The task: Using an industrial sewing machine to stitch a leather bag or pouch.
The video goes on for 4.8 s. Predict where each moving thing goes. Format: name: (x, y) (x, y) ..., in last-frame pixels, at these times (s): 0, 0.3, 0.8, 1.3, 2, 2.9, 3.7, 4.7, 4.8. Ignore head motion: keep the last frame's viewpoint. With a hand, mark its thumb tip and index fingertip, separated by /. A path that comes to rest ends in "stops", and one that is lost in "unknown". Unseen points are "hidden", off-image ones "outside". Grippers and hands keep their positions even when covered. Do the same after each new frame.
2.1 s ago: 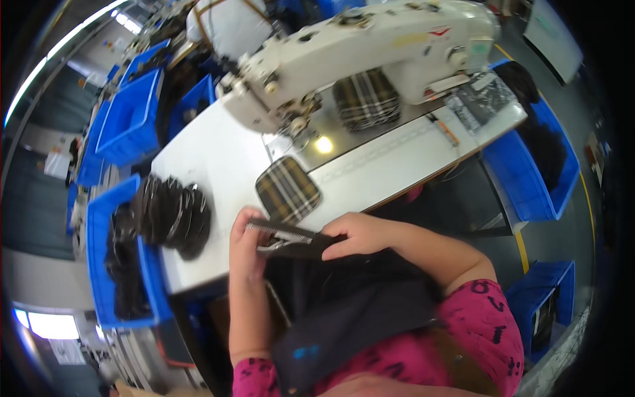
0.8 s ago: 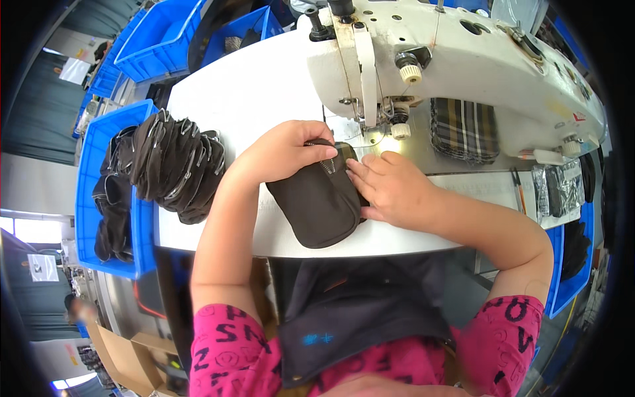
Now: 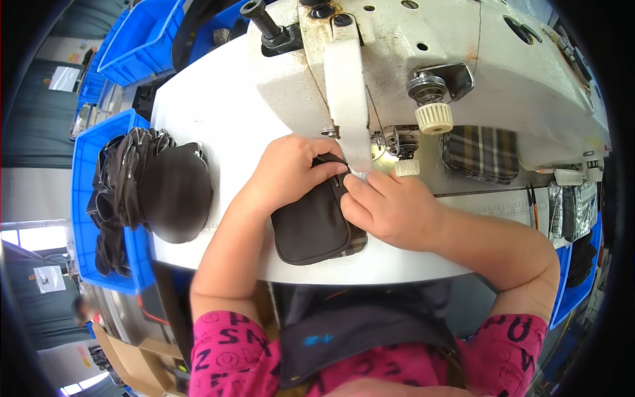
dark brown zippered pouch: (315, 212) (309, 214) (308, 216) (313, 217) (317, 219) (317, 177) (319, 153) (316, 142) (316, 142)
plaid fabric panel: (330, 213) (324, 214) (321, 214) hidden hidden hidden (332, 171) (330, 161) (330, 161)
left hand: (340, 167)/(337, 160) (340, 170)/(337, 162) (334, 171)/(333, 163) (330, 166)/(328, 155) (340, 164)/(332, 150) (344, 127)/(354, 96) (349, 196)/(357, 167) (346, 177)/(355, 159) (345, 176)/(354, 158)
right hand: (364, 206)/(357, 198) (362, 217)/(355, 210) (364, 230)/(356, 223) (366, 229)/(362, 219) (370, 231)/(366, 218) (381, 201)/(366, 181) (372, 198)/(387, 187) (373, 197)/(371, 174) (372, 197)/(370, 173)

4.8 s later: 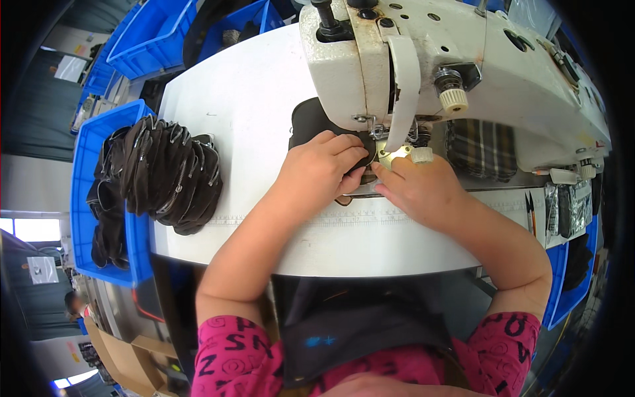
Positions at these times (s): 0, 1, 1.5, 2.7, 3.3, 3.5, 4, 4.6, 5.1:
dark brown zippered pouch: (329, 139) (328, 123) (332, 120) (331, 119) (325, 131) (329, 133) (327, 130) stops
plaid fabric panel: (342, 157) (344, 143) (347, 139) (344, 140) hidden hidden hidden hidden hidden
left hand: (356, 172)/(365, 155) (361, 149)/(355, 139) (351, 149)/(365, 133) (359, 150)/(363, 140) (358, 161)/(363, 152) (361, 163)/(366, 153) (361, 155)/(364, 144) (356, 151)/(361, 142) (354, 151)/(360, 142)
right hand: (380, 193)/(379, 171) (378, 158)/(385, 151) (383, 150)/(384, 148) (385, 155)/(379, 150) (392, 191)/(384, 174) (395, 193)/(389, 179) (394, 184)/(387, 170) (392, 185)/(371, 158) (393, 185)/(368, 157)

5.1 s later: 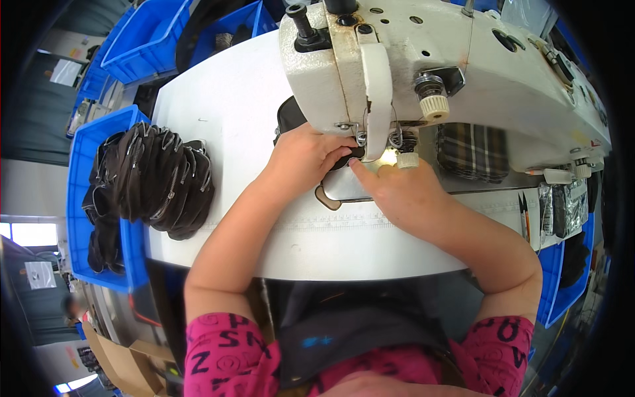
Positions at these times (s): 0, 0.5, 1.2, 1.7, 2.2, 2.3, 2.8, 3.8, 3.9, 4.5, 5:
dark brown zippered pouch: (312, 133) (306, 132) (309, 146) (307, 153) (309, 155) stops
left hand: (344, 155)/(349, 146) (345, 149)/(347, 142) (352, 152)/(349, 147) (351, 152)/(344, 143) (331, 187)/(349, 153) (333, 188)/(351, 156) (345, 191)/(359, 158) (342, 191)/(354, 157) (341, 191)/(354, 159) (341, 181)/(357, 161) (341, 179)/(359, 155)
right hand: (383, 188)/(358, 160) (384, 181)/(361, 154) (387, 181)/(365, 162) (393, 180)/(366, 157) (389, 189)/(368, 173) (386, 192)/(370, 176) (389, 196)/(381, 181) (374, 208)/(365, 191) (367, 212)/(358, 190) (371, 212)/(359, 185) (370, 202)/(363, 178)

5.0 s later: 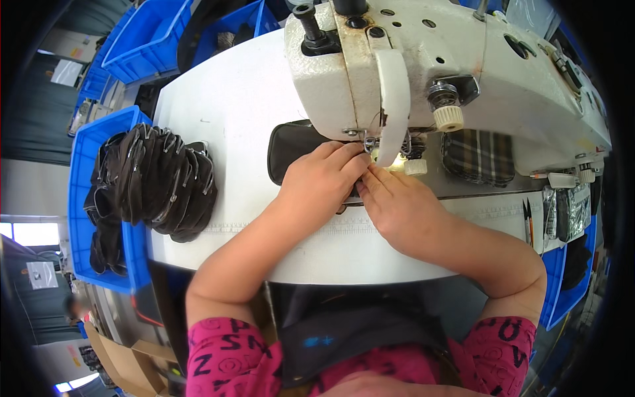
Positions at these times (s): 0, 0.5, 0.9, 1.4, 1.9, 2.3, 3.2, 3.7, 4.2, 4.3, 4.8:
left hand: (344, 181)/(362, 157) (358, 174)/(362, 156) (333, 174)/(340, 155) (354, 163)/(343, 152) (346, 166)/(350, 145) (352, 167)/(356, 150) (351, 176)/(352, 155) (342, 164)/(352, 152) (342, 174)/(360, 162) (343, 172)/(361, 161) (342, 174)/(362, 156)
right hand: (373, 205)/(366, 181) (374, 205)/(368, 184) (375, 192)/(374, 179) (373, 161)/(381, 160) (374, 161)/(384, 159) (376, 169)/(381, 170) (369, 166)/(366, 156) (375, 177)/(368, 169) (383, 202)/(378, 190) (384, 202)/(378, 189) (388, 199)/(380, 185)

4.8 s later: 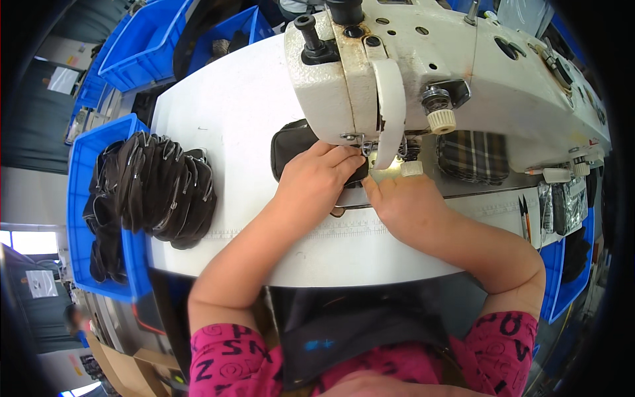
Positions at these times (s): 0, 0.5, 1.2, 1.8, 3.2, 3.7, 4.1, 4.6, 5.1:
dark brown zippered pouch: (316, 154) (314, 151) (313, 148) (312, 146) (309, 163) stops
left hand: (341, 178)/(361, 159) (348, 169)/(357, 157) (344, 165)/(351, 155) (348, 162)/(351, 153) (336, 185)/(349, 165) (338, 183)/(359, 160) (336, 187)/(356, 164) (342, 186)/(360, 160) (345, 192)/(353, 157)
right hand: (387, 201)/(378, 187) (384, 201)/(365, 178) (385, 193)/(365, 167) (385, 195)/(360, 168) (382, 194)/(363, 173) (380, 196)/(362, 171) (379, 196)/(361, 170) (380, 195)/(367, 178) (382, 192)/(366, 171)

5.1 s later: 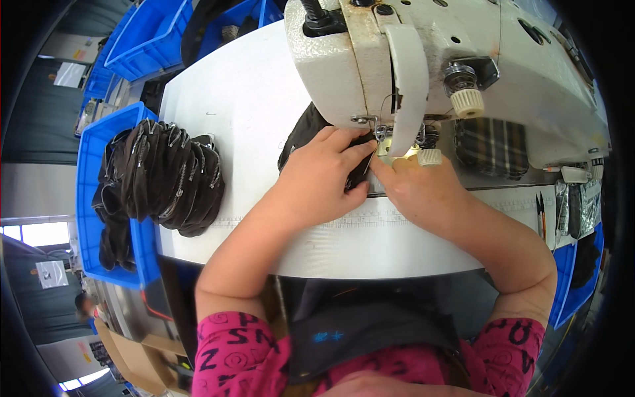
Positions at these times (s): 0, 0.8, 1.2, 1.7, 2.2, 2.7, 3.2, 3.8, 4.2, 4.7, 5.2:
dark brown zippered pouch: (324, 151) (335, 159) (339, 156) (337, 162) (340, 165) (342, 165) (340, 159) (340, 160) (343, 155) (338, 148) (340, 153)
left hand: (359, 181)/(367, 144) (369, 192)/(375, 147) (345, 165)/(365, 144) (356, 184)/(372, 161) (355, 185)/(370, 162) (364, 190)/(379, 159) (355, 187)/(371, 161) (354, 190)/(376, 164) (358, 185)/(376, 158) (349, 164)/(354, 158) (355, 188)/(356, 175)
right hand: (397, 182)/(381, 159) (406, 178)/(393, 161) (372, 201)/(362, 182) (377, 210)/(374, 196) (381, 211)/(381, 198) (393, 209)/(392, 199) (386, 208)/(382, 188) (388, 215)/(385, 192) (391, 209)/(387, 188) (392, 200)/(386, 178) (394, 205)/(393, 191)

